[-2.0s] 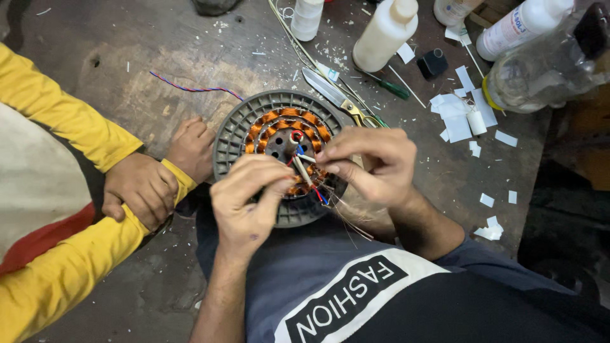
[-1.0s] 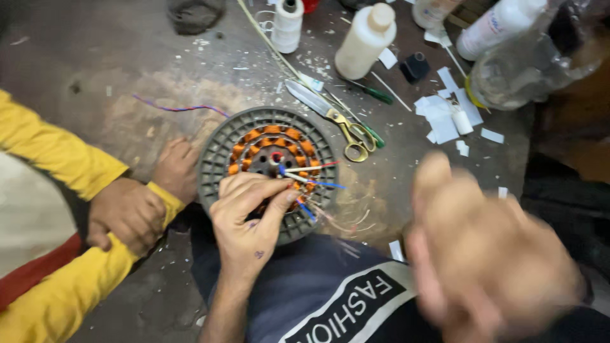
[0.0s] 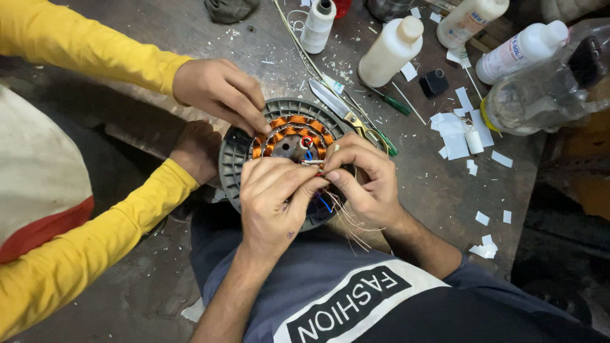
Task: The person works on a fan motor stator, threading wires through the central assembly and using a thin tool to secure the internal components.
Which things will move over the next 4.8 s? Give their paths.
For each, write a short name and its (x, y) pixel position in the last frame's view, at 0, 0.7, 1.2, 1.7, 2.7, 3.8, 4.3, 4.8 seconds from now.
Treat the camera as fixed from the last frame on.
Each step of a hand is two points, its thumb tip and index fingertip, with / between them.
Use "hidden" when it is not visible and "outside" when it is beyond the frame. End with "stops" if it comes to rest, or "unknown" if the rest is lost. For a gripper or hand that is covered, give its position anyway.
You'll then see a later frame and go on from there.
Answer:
copper-wound fan stator on round gray base: (291, 159) (290, 162) (289, 159) (291, 160) (299, 161) (286, 148) (274, 139) (272, 138)
left hand: (322, 180)/(316, 172) (317, 178)/(315, 171) (317, 177)/(314, 170) (301, 168)/(291, 163) (305, 214)/(294, 214) (320, 175)/(318, 165) (306, 173)/(302, 170) (327, 156)/(328, 144)
right hand: (329, 173)/(328, 170) (344, 158)/(348, 133) (340, 163)/(340, 140) (327, 163)/(328, 145) (374, 174)/(369, 138) (338, 175)/(332, 159) (353, 154)/(352, 148) (331, 154)/(330, 151)

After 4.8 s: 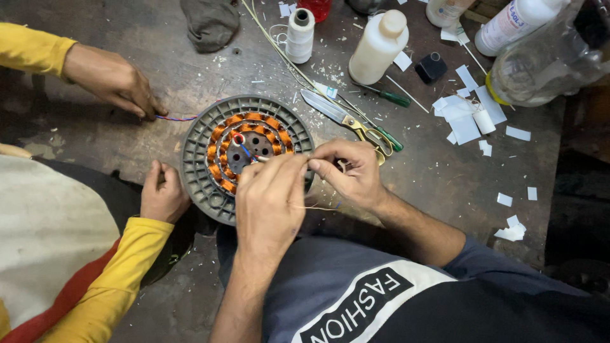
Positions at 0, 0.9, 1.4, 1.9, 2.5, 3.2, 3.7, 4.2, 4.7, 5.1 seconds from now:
left hand: (302, 167)/(302, 156) (306, 167)/(304, 157) (303, 167)/(304, 156) (305, 166)/(305, 158) (308, 174)/(307, 164) (311, 189)/(309, 178) (311, 194)/(309, 185) (310, 194)/(308, 186) (316, 196)/(313, 187) (316, 196)/(311, 187)
right hand: (314, 163)/(314, 160) (322, 173)/(322, 167) (321, 154)/(322, 157) (313, 148)/(316, 152) (327, 167)/(323, 156) (326, 170)/(328, 168) (329, 182)/(330, 183) (331, 185)/(330, 182) (331, 185)/(331, 184) (330, 200)/(327, 196)

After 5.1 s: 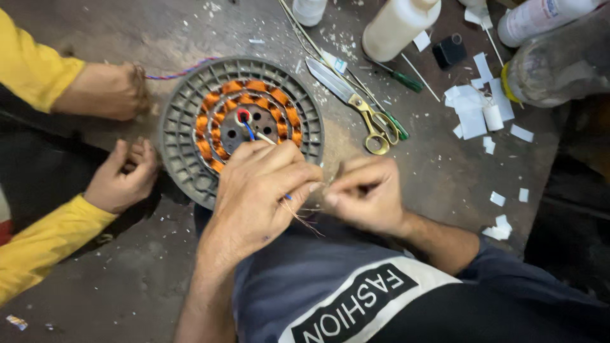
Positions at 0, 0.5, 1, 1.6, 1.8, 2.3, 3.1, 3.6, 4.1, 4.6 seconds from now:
copper-wound fan stator on round gray base: (247, 131) (248, 130) (246, 131) (244, 135) (244, 136) (240, 137) (272, 164) (273, 167) (269, 166) (269, 163)
left hand: (318, 188)/(313, 177) (319, 191)/(317, 180) (317, 185)/(315, 171) (306, 172)/(302, 165) (306, 173)/(302, 166) (279, 183)/(275, 179) (277, 214)/(267, 216) (299, 234)/(266, 201) (288, 217)/(275, 198) (292, 212)/(287, 208)
right hand: (328, 191)/(326, 187) (332, 192)/(331, 190) (347, 191)/(346, 183) (319, 162)/(319, 154) (316, 153)/(318, 153) (388, 97)/(340, 99) (345, 147)/(340, 118) (305, 202)/(312, 195) (332, 211)/(337, 206) (301, 222)/(301, 209)

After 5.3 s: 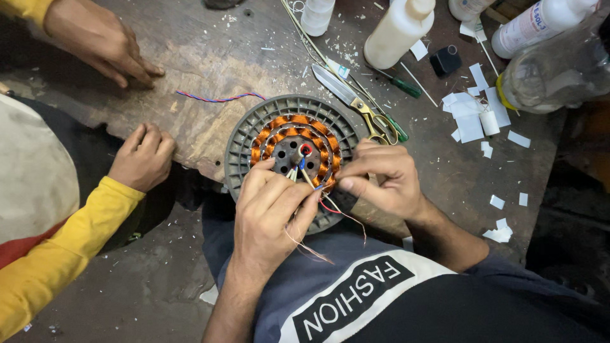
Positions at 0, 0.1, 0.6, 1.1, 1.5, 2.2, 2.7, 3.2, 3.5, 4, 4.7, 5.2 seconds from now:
left hand: (318, 193)/(310, 190) (317, 192)/(311, 185) (318, 190)/(314, 183) (322, 203)/(319, 190) (322, 200)/(324, 186) (327, 201)/(325, 188) (324, 206)/(322, 196) (326, 208)/(323, 199) (327, 208)/(323, 200) (330, 211)/(326, 200) (330, 215)/(327, 203) (332, 217)/(330, 205)
right hand: (342, 184)/(339, 174) (340, 195)/(339, 180) (341, 200)/(342, 189) (335, 191)/(335, 190) (330, 180)/(333, 178) (343, 190)/(337, 180) (343, 205)/(339, 200) (342, 206)/(338, 200) (343, 201)/(341, 194) (346, 198)/(344, 193) (346, 202)/(343, 196) (349, 208)/(345, 199)

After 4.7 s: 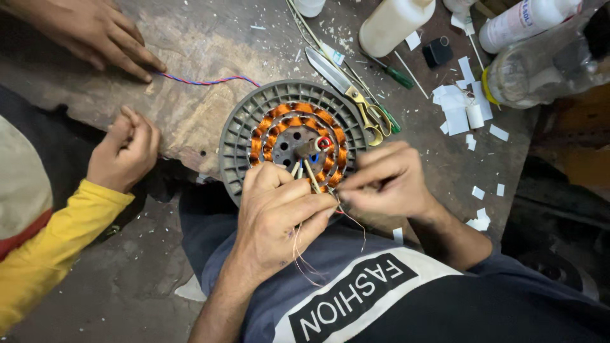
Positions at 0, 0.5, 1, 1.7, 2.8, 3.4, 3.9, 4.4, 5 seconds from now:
copper-wound fan stator on round gray base: (297, 150) (298, 149) (301, 151) (316, 140) (293, 138) (295, 146) (283, 138) (284, 148) (278, 141)
left hand: (332, 214)/(331, 202) (335, 216)/(334, 204) (325, 203)/(320, 202) (333, 193)/(330, 184) (302, 197)/(258, 158) (304, 200)/(262, 163) (297, 195)/(250, 159) (293, 197)/(221, 137) (290, 193)/(216, 133)
right hand: (347, 200)/(344, 193) (349, 206)/(346, 196) (333, 203)/(328, 187) (346, 167)/(351, 160) (361, 134)/(338, 68) (357, 136)/(333, 92) (342, 123)/(314, 88) (349, 153)/(327, 112) (348, 142)/(324, 104)

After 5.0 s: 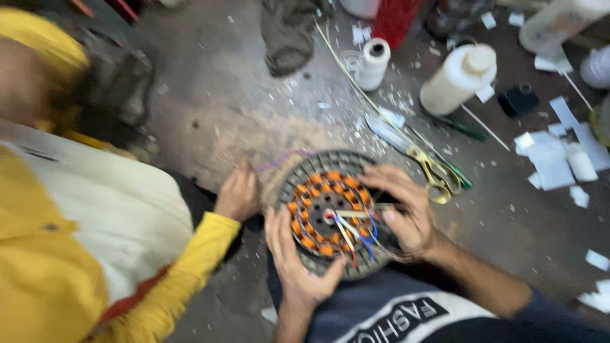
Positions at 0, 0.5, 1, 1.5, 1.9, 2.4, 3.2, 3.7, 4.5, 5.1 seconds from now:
copper-wound fan stator on round gray base: (331, 214) (332, 203) (333, 207) (337, 207) (336, 206) (335, 213) (336, 209) (338, 211) (345, 213) (340, 217)
left hand: (344, 256)/(285, 211) (350, 246)/(290, 212) (353, 247)/(291, 215) (354, 249)/(292, 218) (349, 254)/(292, 224) (352, 255)/(289, 216) (349, 253)/(292, 216) (352, 252)/(293, 213) (346, 249)/(351, 242) (357, 257)/(361, 248)
right hand: (388, 216)/(369, 181) (391, 202)/(372, 173) (394, 204)/(375, 173) (401, 199)/(390, 172) (413, 182)/(421, 170) (390, 211)/(371, 178) (389, 213)/(374, 181) (425, 198)/(408, 181) (381, 255)/(388, 236) (381, 261)/(375, 262)

